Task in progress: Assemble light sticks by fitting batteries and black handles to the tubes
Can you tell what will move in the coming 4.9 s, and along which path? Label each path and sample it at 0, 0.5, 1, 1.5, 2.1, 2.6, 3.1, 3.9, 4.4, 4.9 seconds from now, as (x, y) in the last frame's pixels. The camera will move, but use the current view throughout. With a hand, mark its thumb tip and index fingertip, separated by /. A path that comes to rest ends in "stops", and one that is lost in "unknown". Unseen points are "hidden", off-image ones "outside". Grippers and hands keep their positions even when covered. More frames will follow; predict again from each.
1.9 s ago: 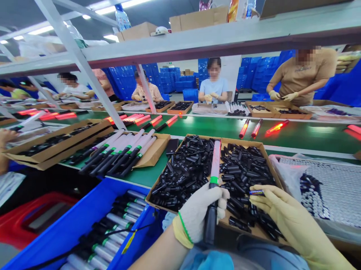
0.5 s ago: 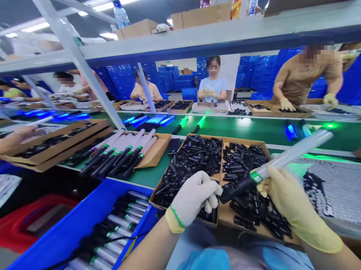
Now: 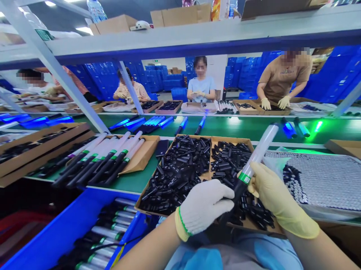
light stick with black handle and green ring: (247, 174) (245, 184) (244, 180) (248, 173) (257, 170) (250, 171) (270, 170) (276, 174) (282, 173) (269, 185)
left hand: (232, 205)/(234, 200) (241, 219)/(231, 220) (220, 183)/(221, 187) (219, 177)/(220, 183) (235, 193)/(232, 193) (250, 205)/(237, 214) (214, 184)/(217, 189) (223, 194)/(228, 197) (226, 172)/(234, 174) (221, 170)/(232, 170)
right hand: (249, 162)/(247, 172) (243, 164)/(241, 178) (246, 162)/(245, 174) (248, 160)/(245, 168) (257, 157)/(253, 164) (252, 155)/(244, 161) (266, 163)/(263, 167) (274, 168)/(270, 172) (288, 169)/(283, 166) (275, 196)/(270, 187)

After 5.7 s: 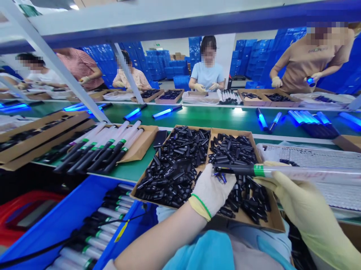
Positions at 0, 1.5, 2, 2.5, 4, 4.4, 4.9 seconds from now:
light stick with black handle and green ring: (265, 171) (274, 161) (236, 163) (203, 158) (220, 155) (219, 157) (218, 161)
small blue battery: (222, 178) (220, 186) (216, 189) (211, 192) hidden hidden (226, 203)
left hand: (212, 163)/(218, 163) (227, 173)/(227, 177) (233, 172)/(245, 187) (207, 158)/(216, 163) (221, 161)/(233, 170) (219, 163)/(230, 172) (218, 162)/(229, 169)
right hand: (275, 173)/(266, 165) (280, 148)/(268, 149) (232, 142)/(228, 148) (227, 181)/(219, 177) (227, 180)/(227, 186) (240, 181)/(229, 173) (232, 183)/(228, 181)

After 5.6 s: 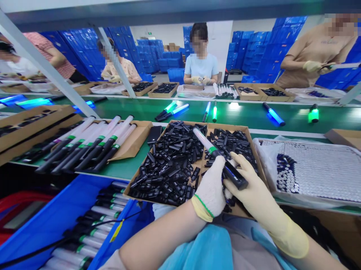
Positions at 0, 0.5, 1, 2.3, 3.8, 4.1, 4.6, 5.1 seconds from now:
light stick with black handle and green ring: (217, 155) (221, 158) (236, 170) (213, 156) (187, 143) (188, 149) (190, 151) (191, 153)
small blue battery: (237, 185) (248, 175) hidden hidden hidden hidden hidden hidden
left hand: (222, 156)/(238, 161) (226, 162)/(235, 176) (232, 169)/(236, 178) (218, 155)/(230, 161) (187, 149)/(203, 149) (184, 153)/(201, 153) (182, 159)/(197, 155) (183, 159)/(200, 157)
right hand: (225, 179)/(226, 179) (253, 185)/(250, 176) (248, 195)/(228, 187) (249, 184)/(251, 183) (243, 182)/(236, 179) (218, 195)/(218, 194) (207, 194)/(206, 197) (216, 186)/(206, 184)

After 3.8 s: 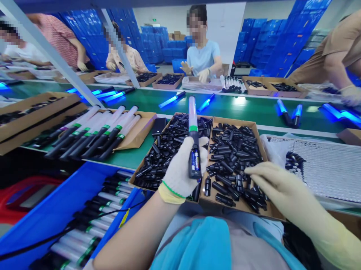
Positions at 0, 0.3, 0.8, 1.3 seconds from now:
light stick with black handle and green ring: (194, 135) (194, 141) (196, 144) (197, 146)
left hand: (193, 141)/(210, 142) (190, 145)/(208, 146) (188, 152)/(203, 147) (189, 152)/(206, 150)
right hand: (250, 177)/(242, 174) (222, 188)/(221, 188) (210, 187)/(210, 190) (221, 180)/(210, 177)

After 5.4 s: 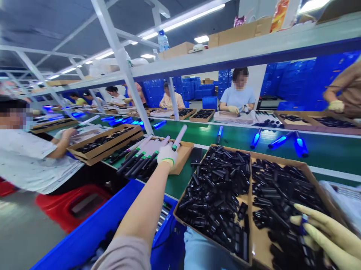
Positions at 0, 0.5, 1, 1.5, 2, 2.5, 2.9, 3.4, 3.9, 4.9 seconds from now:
light stick with black handle and green ring: hidden (285, 201) (288, 202) (289, 201) (280, 200) (305, 213) (309, 213) (296, 206) (287, 199) hidden
small blue battery: hidden (308, 245) (324, 259) (318, 252) (303, 241) (307, 252) (323, 257) (304, 241) (287, 227) hidden

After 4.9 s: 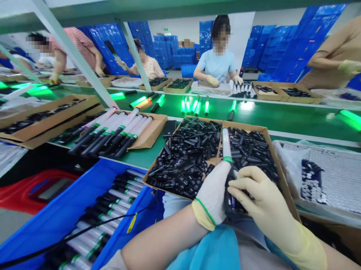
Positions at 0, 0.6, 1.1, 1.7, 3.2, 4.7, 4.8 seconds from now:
light stick with black handle and green ring: hidden (174, 154) (196, 156) (217, 158) (222, 156) (232, 164) (232, 164)
small blue battery: hidden (176, 181) (194, 186) (206, 195) hidden hidden hidden
right hand: (232, 186)/(230, 188) (205, 156)/(201, 156) (210, 178)/(206, 165) (225, 187)/(216, 173) (228, 188)/(233, 162) (278, 170)/(269, 194) (277, 169)/(269, 193)

